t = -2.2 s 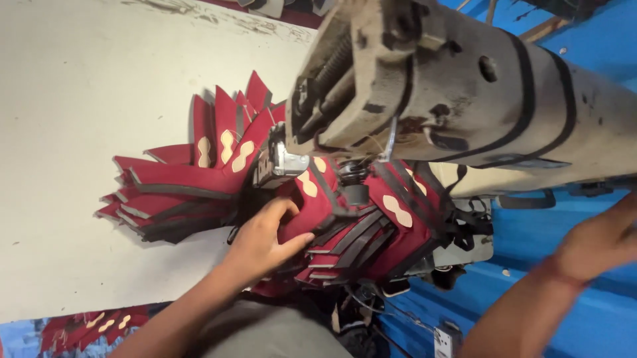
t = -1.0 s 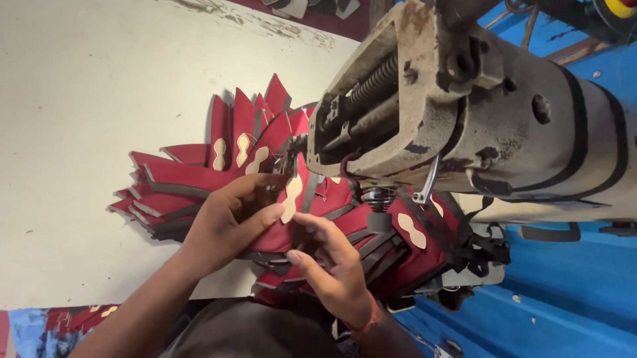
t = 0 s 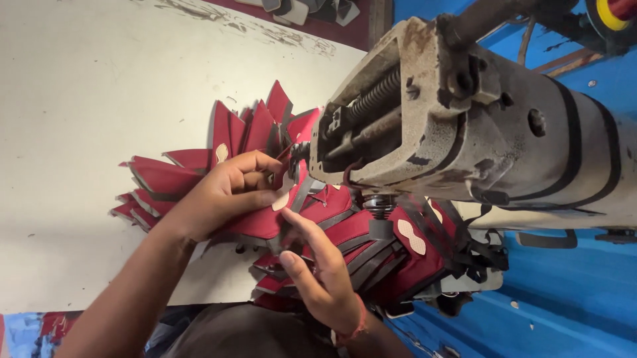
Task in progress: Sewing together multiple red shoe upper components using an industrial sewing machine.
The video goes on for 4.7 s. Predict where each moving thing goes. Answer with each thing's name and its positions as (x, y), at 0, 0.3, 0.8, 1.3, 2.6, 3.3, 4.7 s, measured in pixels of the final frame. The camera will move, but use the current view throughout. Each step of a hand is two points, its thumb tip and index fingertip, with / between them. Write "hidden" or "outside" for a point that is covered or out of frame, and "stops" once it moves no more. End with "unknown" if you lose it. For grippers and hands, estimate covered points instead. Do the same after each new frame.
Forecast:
red shoe upper with cream patches: (277, 197) (288, 195) (294, 189) (291, 180) (292, 185) (276, 192) (289, 186)
left hand: (273, 198)/(284, 175) (285, 197)/(282, 174) (291, 189)/(285, 161) (286, 166)/(299, 148) (267, 164)/(263, 142) (272, 191)/(285, 171) (280, 201)/(275, 184)
right hand: (285, 254)/(286, 210) (314, 246)/(314, 213) (326, 234)/(319, 211) (295, 240)/(301, 200) (278, 258)/(292, 211) (377, 212)/(374, 203) (303, 260)/(299, 228)

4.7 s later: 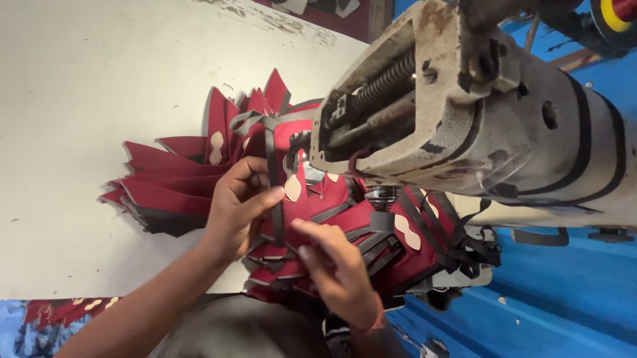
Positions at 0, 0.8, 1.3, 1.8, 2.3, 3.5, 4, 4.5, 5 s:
red shoe upper with cream patches: (289, 177) (288, 174) (292, 164) (291, 162) (288, 165) (275, 186) (277, 187) (283, 184) (238, 143)
left hand: (280, 192)/(275, 175) (277, 165)/(289, 151) (271, 164)/(267, 153) (273, 165)/(259, 156) (302, 212)/(282, 178) (276, 185)/(284, 155) (277, 190)/(282, 147) (290, 187)/(292, 143) (252, 153)/(264, 123)
right hand: (303, 252)/(299, 220) (270, 247)/(293, 199) (306, 237)/(307, 189) (340, 205)/(332, 181) (326, 216)/(324, 189) (293, 273)/(291, 230) (475, 260)/(477, 250) unknown

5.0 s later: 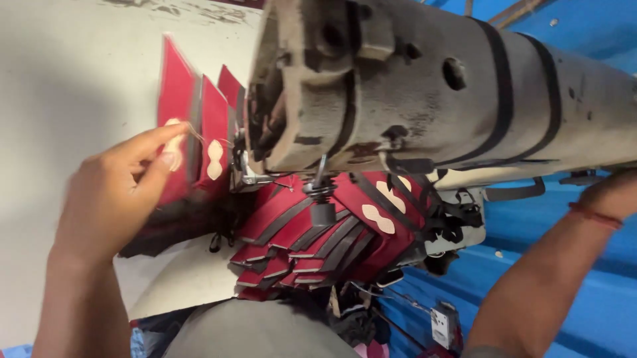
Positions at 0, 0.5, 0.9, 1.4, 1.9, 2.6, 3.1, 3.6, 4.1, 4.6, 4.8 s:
red shoe upper with cream patches: (175, 154) (185, 188) stops
red shoe upper with cream patches: (388, 215) (388, 215) (388, 215) (397, 215) (413, 241) (294, 205) (292, 212) (296, 213) (256, 251) (236, 206) (229, 212)
left hand: (187, 163)/(197, 130) (240, 215)/(239, 198) (277, 241)/(277, 228) (263, 252)/(263, 236) (262, 258)/(263, 239) (284, 234)/(273, 198) (282, 240)/(271, 209) (291, 245)/(278, 216) (260, 284)/(259, 264) (198, 182)/(203, 167) (217, 212)/(221, 184)
right hand: outside/(636, 161) (557, 214)/(583, 198) (373, 238)/(383, 191) (387, 217)/(391, 175) (438, 244)/(433, 206) (319, 215)/(329, 195) (319, 230)/(328, 213) (327, 246)/(324, 226) (288, 281)/(304, 254) (282, 226)/(272, 204) (251, 263)/(251, 213)

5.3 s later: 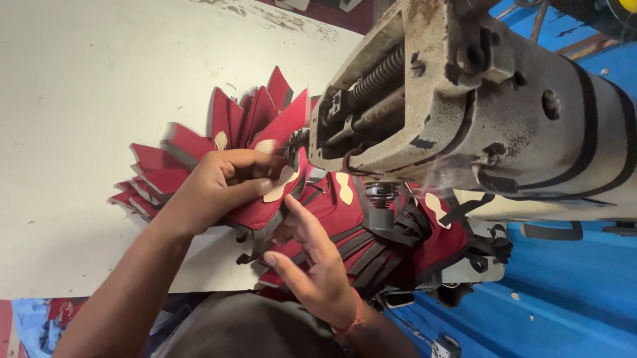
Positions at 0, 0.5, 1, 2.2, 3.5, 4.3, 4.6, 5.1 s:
red shoe upper with cream patches: (274, 191) (272, 193) (296, 187) (291, 176) (292, 171) (281, 185) (286, 184) (299, 176)
left hand: (266, 185)/(282, 163) (271, 188)/(284, 165) (294, 191)/(287, 169) (284, 165)/(276, 151) (255, 126)/(276, 115) (269, 184)/(279, 177) (276, 189)/(278, 180) (291, 184)/(285, 176)
right hand: (270, 259)/(285, 195) (274, 262)/(291, 198) (326, 232)/(321, 197) (315, 244)/(321, 214) (300, 264)/(296, 222) (263, 283)/(257, 234) (274, 275)/(270, 239) (320, 248)/(323, 205)

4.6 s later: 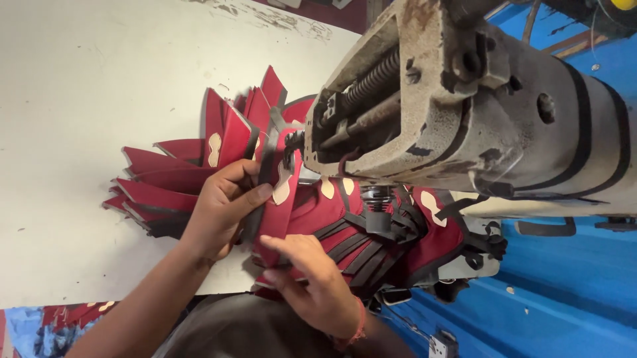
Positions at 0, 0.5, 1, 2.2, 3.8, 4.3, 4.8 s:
red shoe upper with cream patches: (279, 184) (291, 175) (279, 174) (287, 162) (274, 189) (265, 166) (229, 152)
left hand: (269, 189)/(271, 179) (284, 183)/(278, 176) (268, 160)/(271, 153) (278, 185)/(260, 158) (283, 181)/(287, 129) (267, 162)/(275, 122) (262, 199)/(249, 191)
right hand: (268, 276)/(264, 240) (314, 247)/(316, 204) (272, 247)/(290, 194) (313, 227)/(314, 191) unknown

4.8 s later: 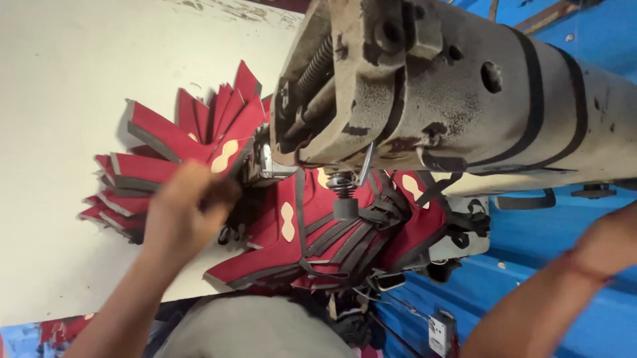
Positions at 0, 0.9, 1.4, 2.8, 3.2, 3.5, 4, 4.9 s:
red shoe upper with cream patches: (284, 240) (261, 229) (256, 202) (256, 193) (262, 187) (259, 186) (252, 181) (257, 173)
left hand: (238, 200)/(224, 193) (234, 225)/(235, 214) (240, 197)/(242, 174) (248, 190)/(248, 168) (253, 185)/(243, 163) (252, 176)/(250, 152) (244, 164)/(256, 141) (245, 160)/(239, 149)
right hand: (630, 232)/(626, 217) (308, 248)/(303, 233) (271, 253)/(266, 213) (281, 241)/(279, 200) (303, 220)/(295, 193) (295, 226)/(290, 193) (276, 238)/(273, 194) (237, 275)/(229, 229)

